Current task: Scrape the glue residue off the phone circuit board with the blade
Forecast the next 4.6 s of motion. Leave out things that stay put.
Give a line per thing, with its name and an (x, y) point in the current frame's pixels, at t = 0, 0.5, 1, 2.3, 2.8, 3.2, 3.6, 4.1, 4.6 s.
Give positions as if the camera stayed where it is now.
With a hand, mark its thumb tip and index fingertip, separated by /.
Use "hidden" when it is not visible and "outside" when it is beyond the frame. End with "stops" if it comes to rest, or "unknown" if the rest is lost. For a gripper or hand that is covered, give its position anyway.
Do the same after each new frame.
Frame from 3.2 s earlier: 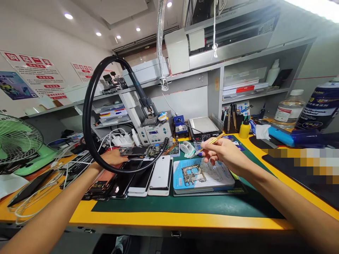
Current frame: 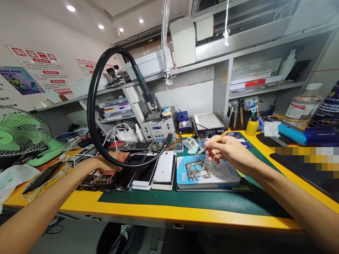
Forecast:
right hand: (199, 146)/(206, 149) (199, 147)/(207, 150) (198, 145)/(204, 151) (202, 134)/(214, 145) (207, 141)/(219, 150) (202, 141)/(216, 152) (204, 141)/(210, 147) (203, 147)/(207, 149) (201, 149)/(206, 149)

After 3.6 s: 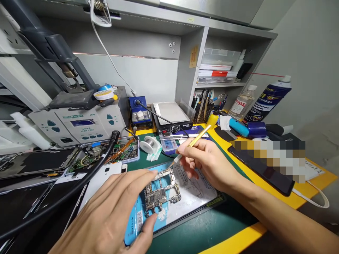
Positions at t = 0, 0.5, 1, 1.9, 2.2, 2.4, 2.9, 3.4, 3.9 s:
gold-handled craft knife: (192, 145) (190, 147) (189, 148) (190, 151) (189, 151) (189, 151) (188, 151) (186, 150) (187, 153)
left hand: (145, 204)/(155, 175) (144, 205)/(153, 174) (143, 206)/(151, 171) (148, 203)/(152, 172) (151, 211)/(151, 177) (140, 215)/(148, 178) (140, 209)/(154, 178) (140, 207)/(155, 178) (144, 206)/(156, 177)
right hand: (174, 151)/(182, 157) (172, 159)/(178, 160) (169, 162)/(176, 161) (173, 163)/(179, 165) (173, 163)/(178, 165) (173, 165)/(178, 167) (171, 163)/(177, 166) (172, 162)/(178, 166) (168, 165)/(174, 170)

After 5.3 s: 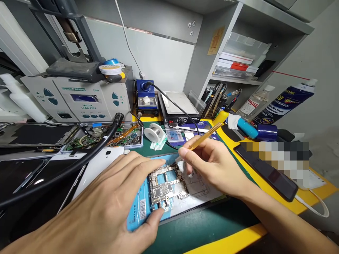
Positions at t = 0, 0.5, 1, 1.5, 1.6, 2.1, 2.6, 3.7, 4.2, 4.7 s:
gold-handled craft knife: (197, 143) (200, 142) (203, 144) (202, 142) (202, 142) (201, 141) (201, 141) (197, 140) (202, 141) (205, 148)
right hand: (173, 154)/(182, 159) (176, 153)/(188, 151) (175, 150)/(189, 155) (177, 149)/(190, 155) (177, 148)/(190, 154) (175, 149)/(189, 154) (175, 148)/(190, 154) (175, 146)/(189, 153) (181, 145)/(191, 156) (184, 153)/(190, 164)

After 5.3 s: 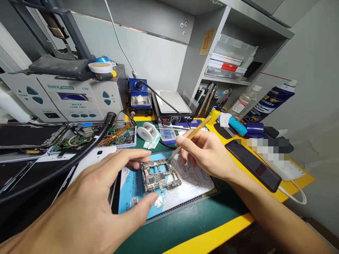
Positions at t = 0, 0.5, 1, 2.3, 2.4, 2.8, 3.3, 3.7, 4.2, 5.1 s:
gold-handled craft knife: (191, 136) (193, 136) (197, 136) (195, 139) (195, 139) (195, 137) (194, 137) (195, 140) (191, 143) (155, 127)
right hand: (167, 142)/(180, 151) (169, 140)/(181, 152) (180, 124)/(192, 145) (177, 128)/(192, 152) (178, 127)/(192, 152) (177, 128)/(190, 148) (173, 131)/(187, 149) (174, 133)/(184, 154) (170, 139)/(183, 164) (140, 138)/(165, 147)

